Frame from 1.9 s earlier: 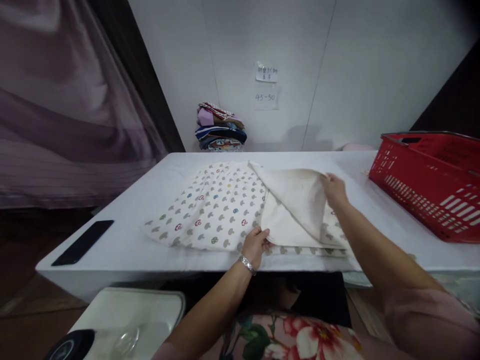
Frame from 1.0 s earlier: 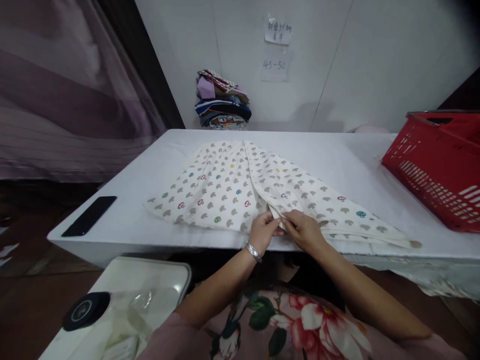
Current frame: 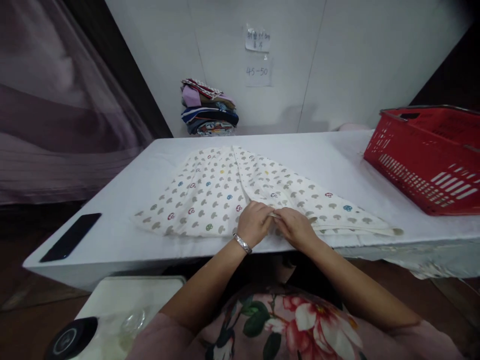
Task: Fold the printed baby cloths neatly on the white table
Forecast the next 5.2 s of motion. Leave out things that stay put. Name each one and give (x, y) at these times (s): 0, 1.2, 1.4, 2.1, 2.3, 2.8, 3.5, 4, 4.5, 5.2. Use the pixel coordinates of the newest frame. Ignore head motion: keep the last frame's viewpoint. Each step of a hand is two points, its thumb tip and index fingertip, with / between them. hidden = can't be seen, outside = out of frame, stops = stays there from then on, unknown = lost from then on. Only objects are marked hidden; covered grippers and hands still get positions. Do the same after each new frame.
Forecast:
white mushroom-print baby cloth: (245, 194) (248, 198) (253, 195) (253, 196) (254, 198) (256, 196) (256, 196) (257, 197) (259, 195) (240, 177)
left hand: (271, 215)/(277, 213) (247, 159)/(249, 158) (251, 156)/(252, 155) (270, 142)/(276, 143) (276, 137)/(282, 137) (251, 139)/(250, 138) (253, 129)/(253, 126) (255, 123)/(255, 122) (284, 122)/(285, 124) (314, 159)/(319, 156)
right hand: (276, 219)/(269, 215) (382, 247)/(374, 239) (436, 225)/(426, 218) (397, 225)/(394, 224) (366, 232)/(352, 222) (390, 230)/(379, 226) (361, 257)/(358, 239) (355, 252)/(350, 235) (389, 193)/(386, 188) (311, 166)/(307, 152)

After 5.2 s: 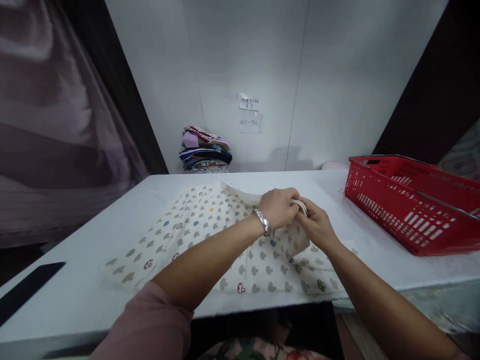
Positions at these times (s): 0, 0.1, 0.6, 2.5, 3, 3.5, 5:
white mushroom-print baby cloth: (229, 222) (227, 223) (222, 238) (247, 251) (249, 248) (246, 247) (246, 244)
left hand: (295, 205)/(300, 202) (299, 216)/(304, 203) (266, 233)/(269, 223) (257, 221)/(257, 224) (255, 223)/(259, 221) (241, 221)/(244, 224) (254, 211)/(251, 215)
right hand: (294, 211)/(290, 198) (297, 219)/(290, 207) (338, 266)/(330, 255) (363, 254)/(363, 251) (364, 239)/(362, 234) (372, 197)/(373, 194) (407, 256)/(404, 250)

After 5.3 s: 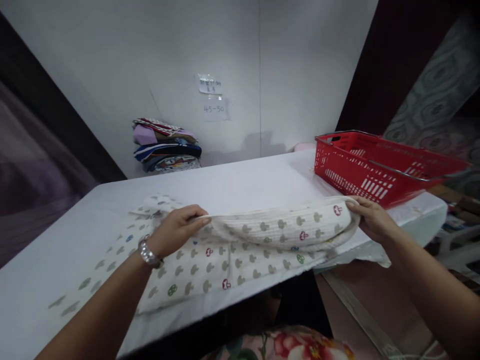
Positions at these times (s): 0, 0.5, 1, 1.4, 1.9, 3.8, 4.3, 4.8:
white mushroom-print baby cloth: (223, 250) (226, 250) (226, 251) (222, 253) (221, 255) hidden (217, 140) (248, 196)
left hand: (209, 219)/(206, 224) (199, 221)/(197, 227) (201, 222)/(199, 227) (205, 231)/(207, 223) (207, 235)/(208, 239) unknown
right hand: (346, 204)/(343, 201) (339, 195)/(339, 201) (341, 190)/(343, 199) (343, 189)/(343, 195) (361, 177)/(364, 181) unknown

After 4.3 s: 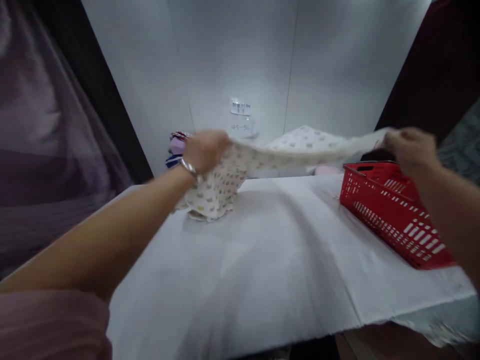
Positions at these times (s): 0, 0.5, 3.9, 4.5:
white mushroom-print baby cloth: (244, 162) (265, 220) (267, 237) (283, 247)
left hand: (223, 144)/(223, 152) (245, 261)/(246, 265) (242, 292)/(244, 293) (242, 294)/(241, 293)
right hand: (377, 151)/(370, 158) (363, 247)/(359, 246) (360, 247)/(360, 244) (244, 297)/(240, 294)

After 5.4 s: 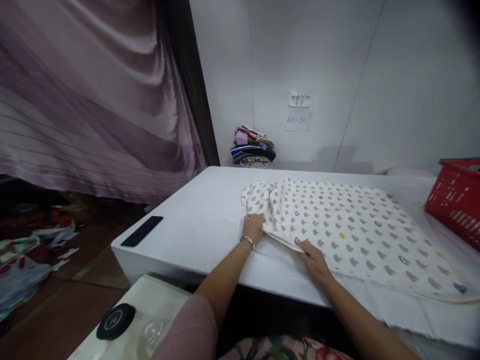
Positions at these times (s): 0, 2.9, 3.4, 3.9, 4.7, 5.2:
white mushroom-print baby cloth: (330, 224) (314, 220) (309, 217) (317, 223) (313, 222) (312, 222)

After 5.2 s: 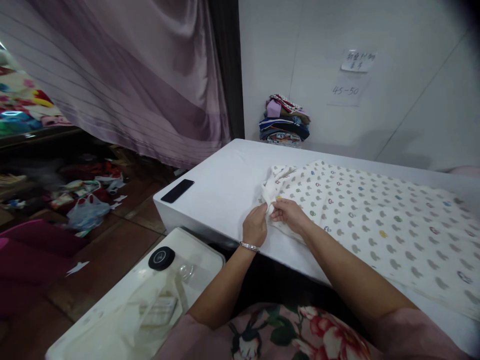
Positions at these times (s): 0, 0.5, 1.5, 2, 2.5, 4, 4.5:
white mushroom-print baby cloth: (359, 212) (357, 211) (357, 210) (337, 187) (297, 199) (381, 212) (314, 197)
left hand: (263, 216)/(270, 204) (262, 215)/(267, 205) (242, 201)/(244, 207) (248, 208)/(251, 212) (248, 209)/(251, 215) (240, 199)/(242, 198) (214, 187)/(216, 189)
right hand: (272, 204)/(273, 206) (270, 203)/(271, 205) (281, 208)/(277, 207) (285, 169)/(282, 170) unknown

